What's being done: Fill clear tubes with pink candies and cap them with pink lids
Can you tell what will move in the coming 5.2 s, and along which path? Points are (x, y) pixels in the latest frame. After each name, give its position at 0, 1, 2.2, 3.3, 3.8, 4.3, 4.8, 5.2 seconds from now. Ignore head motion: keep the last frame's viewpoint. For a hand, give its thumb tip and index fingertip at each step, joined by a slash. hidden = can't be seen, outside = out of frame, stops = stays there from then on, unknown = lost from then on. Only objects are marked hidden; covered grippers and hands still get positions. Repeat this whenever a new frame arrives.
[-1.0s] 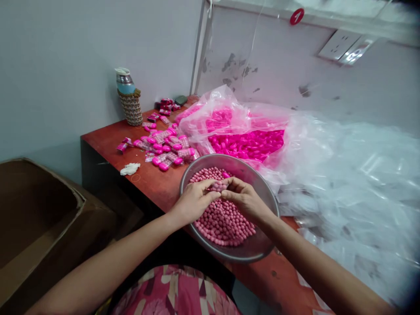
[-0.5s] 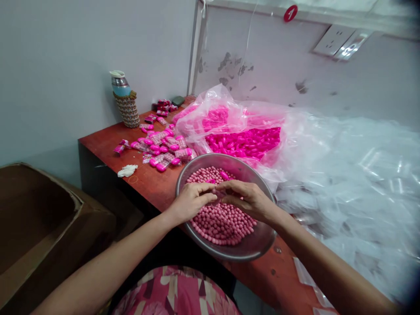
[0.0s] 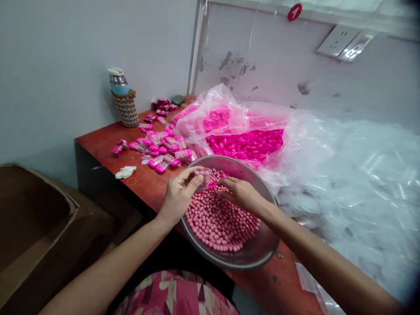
clear plastic tube: (203, 179) (215, 192) (215, 196) hidden hidden hidden hidden hidden
pink flip lid: (212, 185) (221, 185) (223, 193) hidden hidden hidden hidden hidden
clear plastic tube: hidden hidden hidden hidden hidden (261, 213) (244, 214) (212, 218)
clear plastic tube: hidden hidden hidden hidden hidden (246, 204) (194, 165) (219, 213)
left hand: (204, 177)/(205, 169) (219, 194)/(222, 191) (219, 200)/(224, 201) (210, 136)/(202, 120) (232, 190)/(230, 181) (262, 217)/(260, 198) (203, 167)/(204, 161) (215, 178)/(214, 163)
right hand: (219, 192)/(218, 187) (228, 197)/(222, 190) (223, 205)/(215, 182) (280, 193)/(278, 186) (270, 210)/(274, 205) (262, 222)/(257, 212) (243, 214)/(244, 216) (216, 219)/(215, 224)

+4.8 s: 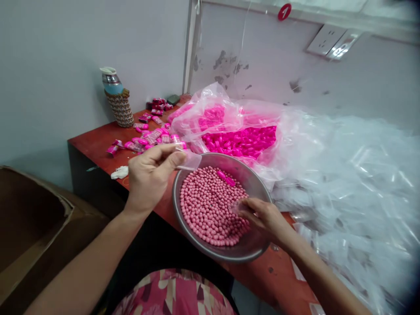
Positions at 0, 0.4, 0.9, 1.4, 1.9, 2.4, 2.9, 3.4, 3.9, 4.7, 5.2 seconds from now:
clear plastic tube: (239, 207) (208, 214) (214, 185) (216, 184) (212, 184) (215, 189) (212, 194) (213, 190) (211, 189) (216, 202) (195, 108)
pink flip lid: (226, 179) (226, 179) (226, 179) (226, 179) (222, 178) (222, 192) (220, 192) (219, 188) (223, 187) (226, 199) (202, 103)
clear plastic tube: (189, 160) (215, 207) stops
left hand: (197, 161)/(198, 156) (210, 173)/(209, 159) (212, 192)/(217, 183) (219, 186)/(219, 181) (215, 184)/(218, 180) (215, 190)/(220, 188) (213, 195)/(221, 189) (213, 190)/(219, 184) (213, 188)/(218, 180) (219, 197)/(226, 193) (204, 118)/(203, 107)
right hand: (239, 208)/(239, 209) (213, 214)/(212, 218) (215, 196)/(216, 190) (242, 176)/(238, 176) (230, 180)/(227, 179) (226, 183)/(222, 176) (222, 198)/(216, 189) (226, 195)/(219, 184) (241, 190)/(230, 184) (226, 194)/(216, 197) (228, 180)/(222, 178)

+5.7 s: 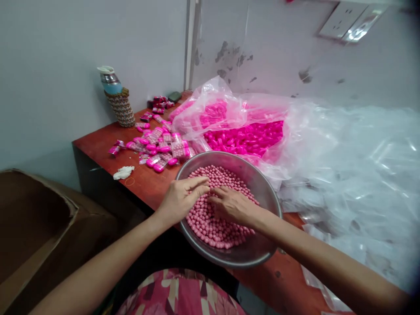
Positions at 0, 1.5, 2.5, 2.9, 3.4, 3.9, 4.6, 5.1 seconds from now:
clear plastic tube: (213, 201) (222, 192) (218, 186) (207, 177) (215, 185) (218, 193) (216, 191) (218, 199)
pink flip lid: hidden hidden hidden hidden (223, 181) (224, 190) (232, 188) (227, 197)
left hand: (209, 188)/(212, 179) (222, 194)/(226, 190) (216, 187)/(222, 184) (203, 170)/(213, 169) (218, 192)/(223, 187) (221, 196)/(229, 194) (217, 189)/(222, 180) (220, 198)/(228, 190)
right hand: (218, 208)/(211, 202) (222, 203)/(223, 196) (233, 177)/(231, 175) (232, 146)/(230, 148) (230, 185)/(221, 177) (232, 194)/(223, 186) (252, 194)/(241, 180) (228, 192)/(220, 196)

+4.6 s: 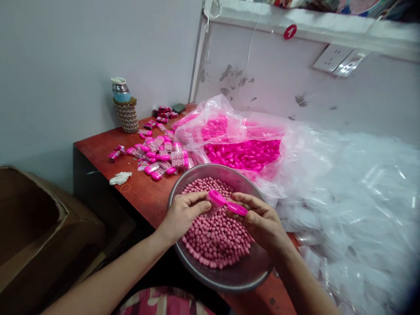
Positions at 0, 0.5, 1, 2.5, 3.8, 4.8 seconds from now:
clear plastic tube: (211, 206) (212, 214) (183, 127) hidden hidden hidden
pink flip lid: (226, 203) (222, 212) (191, 123) hidden hidden hidden
clear plastic tube: hidden hidden hidden (222, 191) (210, 197) (201, 188)
left hand: (212, 203)/(217, 194) (215, 213)/(223, 205) (190, 131)/(184, 117) (199, 199)/(207, 194) (210, 202)/(216, 197) (203, 186)/(205, 185)
right hand: (246, 211)/(236, 195) (222, 207)/(214, 211) (258, 209)/(247, 208) (226, 194)/(222, 193) (239, 172)/(236, 171) (217, 177)/(210, 169)

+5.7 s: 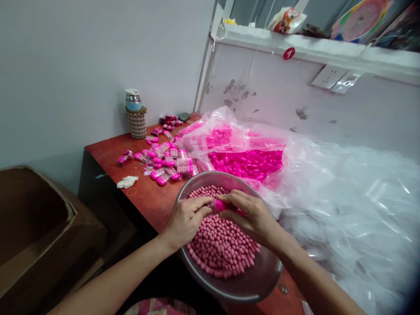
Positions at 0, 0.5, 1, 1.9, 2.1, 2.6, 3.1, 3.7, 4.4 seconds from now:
pink flip lid: (220, 205) (223, 195) (223, 207) hidden hidden hidden hidden hidden hidden
clear plastic tube: hidden hidden hidden hidden hidden hidden (281, 221) (227, 209) (211, 206)
clear plastic tube: hidden hidden hidden hidden hidden hidden (259, 225) (219, 186) (227, 201)
left hand: (211, 206)/(219, 202) (209, 199)/(215, 191) (215, 210)/(224, 202) unknown
right hand: (221, 211)/(214, 201) (231, 205)/(226, 186) (225, 206)/(216, 204) (327, 253)/(312, 246) (319, 252)/(306, 246) (318, 250)/(309, 247) (285, 224)/(277, 216) (229, 217)/(225, 219) (214, 218)/(215, 211)

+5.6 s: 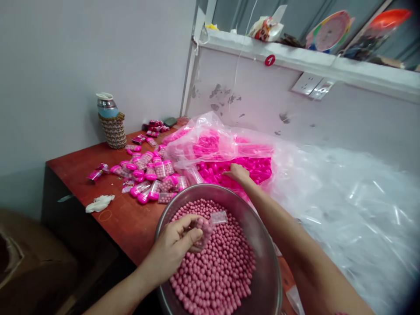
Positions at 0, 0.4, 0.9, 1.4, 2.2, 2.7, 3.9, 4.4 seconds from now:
clear plastic tube: (201, 233) (196, 231) (203, 236) (206, 243) (205, 243) (204, 252) (200, 253) (198, 247)
pink flip lid: hidden hidden (229, 232) (221, 254) (219, 256) (213, 249) (209, 248) (210, 240)
left hand: (204, 230)/(209, 228) (202, 225)/(206, 217) (207, 241)/(211, 231) (208, 249)/(215, 248) (208, 245)/(214, 237) (209, 255)/(219, 251) (206, 256)/(216, 254) (201, 244)/(209, 231)
right hand: (226, 172)/(230, 170) (232, 184)/(228, 176) (226, 238)/(220, 218) (233, 258)/(212, 244) (222, 242)/(214, 235) (214, 259)/(215, 248) (212, 260)/(215, 252) (214, 257)/(212, 237)

